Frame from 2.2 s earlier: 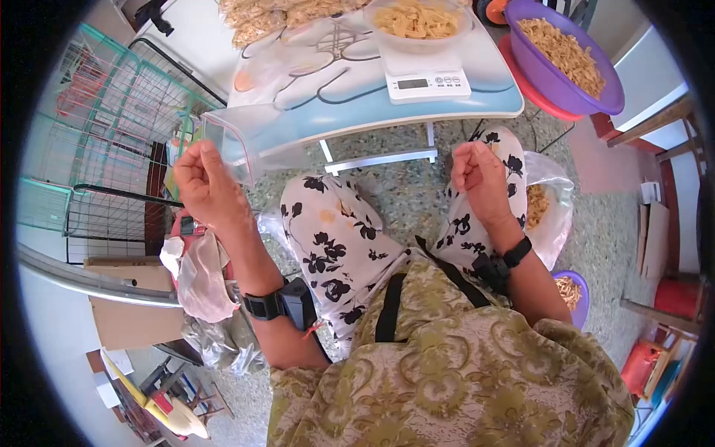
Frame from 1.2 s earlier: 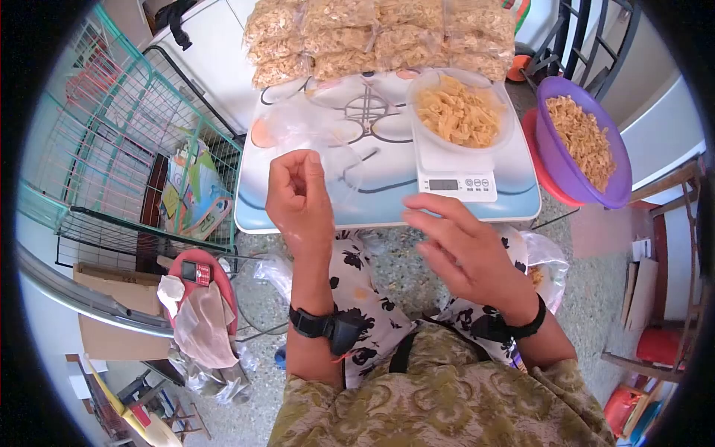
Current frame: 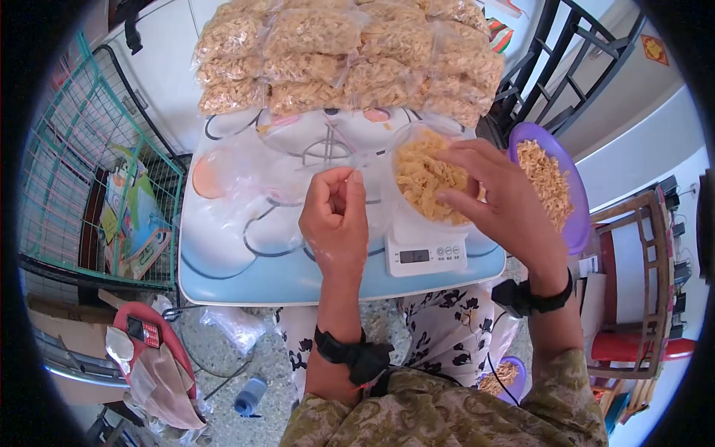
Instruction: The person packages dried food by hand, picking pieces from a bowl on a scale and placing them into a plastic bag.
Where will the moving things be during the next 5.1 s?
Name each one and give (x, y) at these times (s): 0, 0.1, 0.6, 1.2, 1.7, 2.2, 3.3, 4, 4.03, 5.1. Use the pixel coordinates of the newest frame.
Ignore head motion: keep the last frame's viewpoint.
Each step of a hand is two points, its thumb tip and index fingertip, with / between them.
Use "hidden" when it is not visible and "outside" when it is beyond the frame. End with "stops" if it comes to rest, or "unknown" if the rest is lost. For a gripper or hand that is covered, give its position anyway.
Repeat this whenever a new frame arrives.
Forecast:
clear zip bag with red seal line: (371, 192) (371, 194) (354, 196) (348, 199) (339, 204) (365, 197) (329, 196) (342, 195) (344, 195) (354, 195)
clump of dried yellow strips: hidden hidden (429, 160) (475, 136) (495, 127) (427, 170) hidden hidden hidden hidden
left hand: (356, 174)/(353, 175) (355, 174)/(352, 175) (332, 171)/(331, 170) (316, 173)/(317, 171) (301, 178)/(299, 175) (344, 174)/(343, 176) (290, 179)/(293, 179) (305, 174)/(306, 173) (309, 173)/(309, 172) (322, 175)/(321, 173)
right hand: (452, 194)/(450, 155) (438, 189)/(432, 150) (435, 167)/(436, 149) (484, 135)/(488, 140) (521, 124)/(510, 125) (451, 177)/(448, 162) (396, 240)/(376, 228) (471, 199)/(474, 165) (471, 198)/(473, 168) (500, 149)/(496, 136)

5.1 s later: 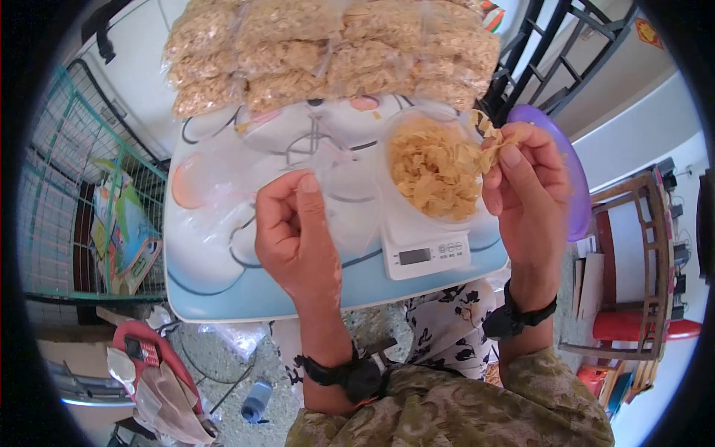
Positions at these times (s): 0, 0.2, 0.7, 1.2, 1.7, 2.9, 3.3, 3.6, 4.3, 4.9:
clear zip bag with red seal line: (344, 199) (346, 201) (322, 199) (326, 200) (331, 200) (336, 199) (337, 198) (335, 198) (338, 199) (345, 201)
clump of dried yellow strips: (489, 143) (435, 179) (321, 208) (327, 207) (324, 203) (328, 201) (330, 201) (328, 201) (330, 200) (334, 202)
clump of dried yellow strips: hidden hidden hidden hidden hidden hidden hidden (432, 189) (492, 137) (454, 167)
left hand: (306, 179)/(305, 177) (308, 180)/(306, 178) (286, 183)/(291, 182) (290, 181)/(293, 180) (283, 186)/(284, 182) (288, 184)/(289, 180) (290, 182)/(291, 180) (289, 182)/(290, 180) (294, 178)/(297, 175) (303, 178)/(305, 176)
right hand: (511, 142)/(505, 127) (462, 179)/(463, 147) (351, 222)/(340, 204) (375, 207)/(349, 187) (488, 153)/(490, 136) (458, 187)/(449, 171) (444, 205)/(426, 179) (444, 194)/(433, 173) (499, 137)/(489, 117) (464, 159)/(461, 122)

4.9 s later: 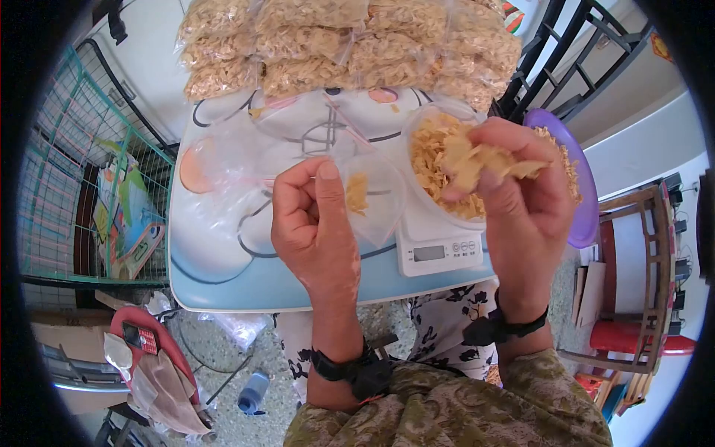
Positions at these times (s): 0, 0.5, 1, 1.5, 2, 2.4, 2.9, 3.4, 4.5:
clear zip bag with red seal line: (368, 192) (350, 186) (350, 190) (356, 182) (306, 186) (345, 202) (360, 200) (355, 201) hidden
clump of dried yellow strips: (484, 164) (359, 196) (358, 200) hidden hidden hidden hidden hidden hidden
left hand: (326, 165)/(327, 164) (319, 167)/(320, 166) (323, 168)/(325, 165) (329, 172)/(327, 167) (251, 195)/(252, 185) (295, 175)/(291, 163) (324, 171)/(320, 163) (320, 172)/(317, 163) unknown
right hand: (495, 157)/(493, 120) (380, 205)/(379, 176) (381, 209)/(373, 184) (378, 236)/(360, 214) (351, 257)/(329, 239) (443, 196)/(436, 177) (484, 214)/(491, 175) (486, 193)/(487, 181) (480, 181)/(482, 143)

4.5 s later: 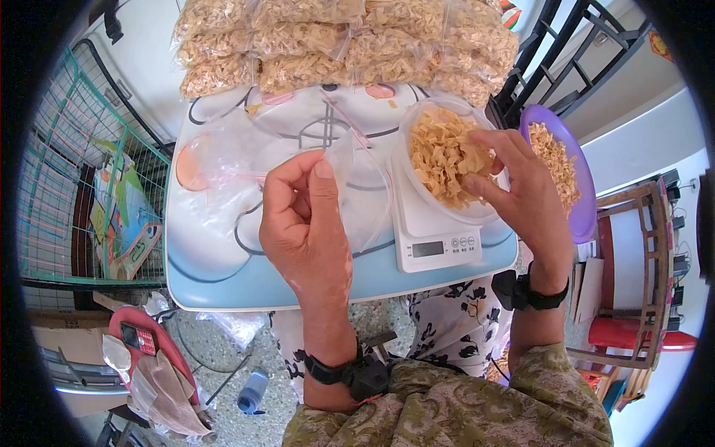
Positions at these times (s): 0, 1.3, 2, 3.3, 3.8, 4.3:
clear zip bag with red seal line: hidden hidden (361, 195) (352, 184) (332, 203) (345, 199)
clump of dried yellow strips: (475, 160) (520, 115) (421, 140) hidden hidden hidden
right hand: (479, 176)/(481, 137) (538, 126)/(533, 112) (452, 146)/(445, 117) (376, 232)/(358, 216) (441, 166)/(425, 148) (439, 142)/(441, 119)

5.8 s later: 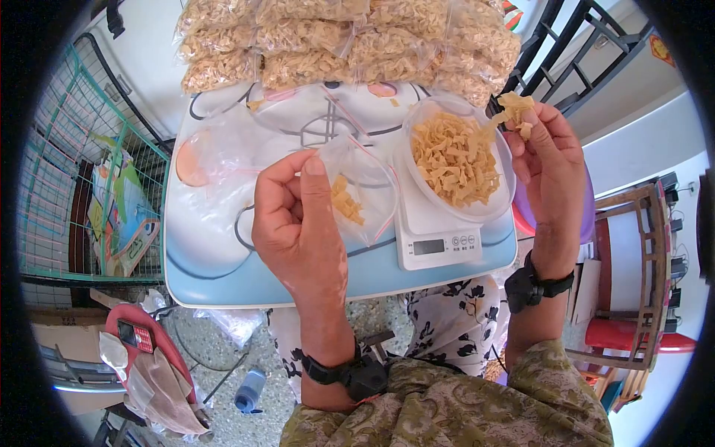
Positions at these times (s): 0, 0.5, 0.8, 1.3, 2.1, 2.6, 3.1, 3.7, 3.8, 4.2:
clear zip bag with red seal line: (356, 192) (363, 191) (367, 191) (349, 192) (352, 192) (283, 207) (314, 211) (373, 199) (377, 199) (386, 195)
clump of dried yellow strips: (514, 112) (524, 106) (481, 115) (354, 184) hidden hidden hidden hidden hidden hidden
left hand: (313, 160)/(313, 156) (321, 159)/(320, 157) (327, 160)/(325, 159) (316, 160)/(321, 158) (313, 161)/(317, 159) (217, 197)/(221, 184) (255, 176)/(260, 168) (331, 156)/(333, 152) (338, 155)/(338, 150) (348, 153)/(350, 147)
right hand: (533, 112)/(523, 108) (548, 109)/(531, 99) (511, 120)/(488, 109) (373, 185)/(370, 168) (398, 206)/(371, 196) (352, 246)/(334, 231) (438, 204)/(429, 179) (477, 164)/(481, 121) (476, 164)/(479, 123) (502, 147)/(501, 142)

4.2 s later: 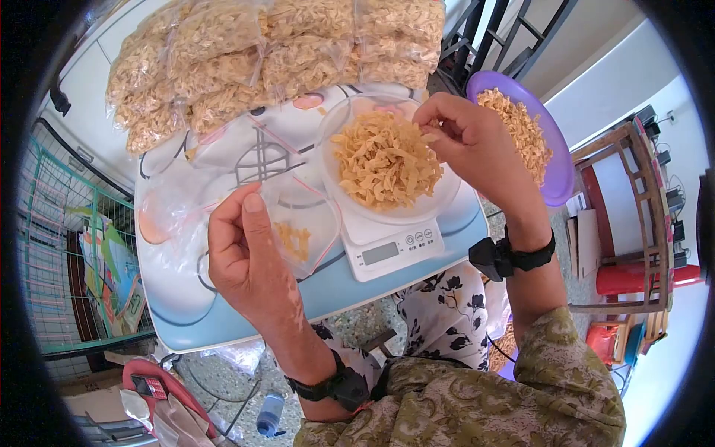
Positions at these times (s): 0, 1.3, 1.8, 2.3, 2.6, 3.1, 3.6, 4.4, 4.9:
clear zip bag with red seal line: (299, 226) (289, 230) (289, 229) (291, 226) (290, 231) (276, 235) (274, 233) (261, 245) (212, 275)
clump of dried yellow strips: hidden (378, 161) (411, 117) (432, 98) (349, 159) (273, 231) (286, 253) hidden hidden
left hand: (248, 197)/(255, 188) (237, 199)/(241, 191) (238, 202)/(243, 192) (239, 200)/(246, 191) (239, 202)/(243, 194) (229, 209)/(237, 201) (237, 207)/(243, 201) (207, 221)/(215, 206) (156, 256)/(157, 242)
right hand: (430, 133)/(428, 128) (392, 164)/(390, 146) (429, 116)/(427, 111) (462, 93)/(446, 90) (382, 152)/(372, 140) (292, 231)/(280, 218) (300, 256)/(298, 242) (288, 194)/(273, 176) (246, 254)/(235, 238)

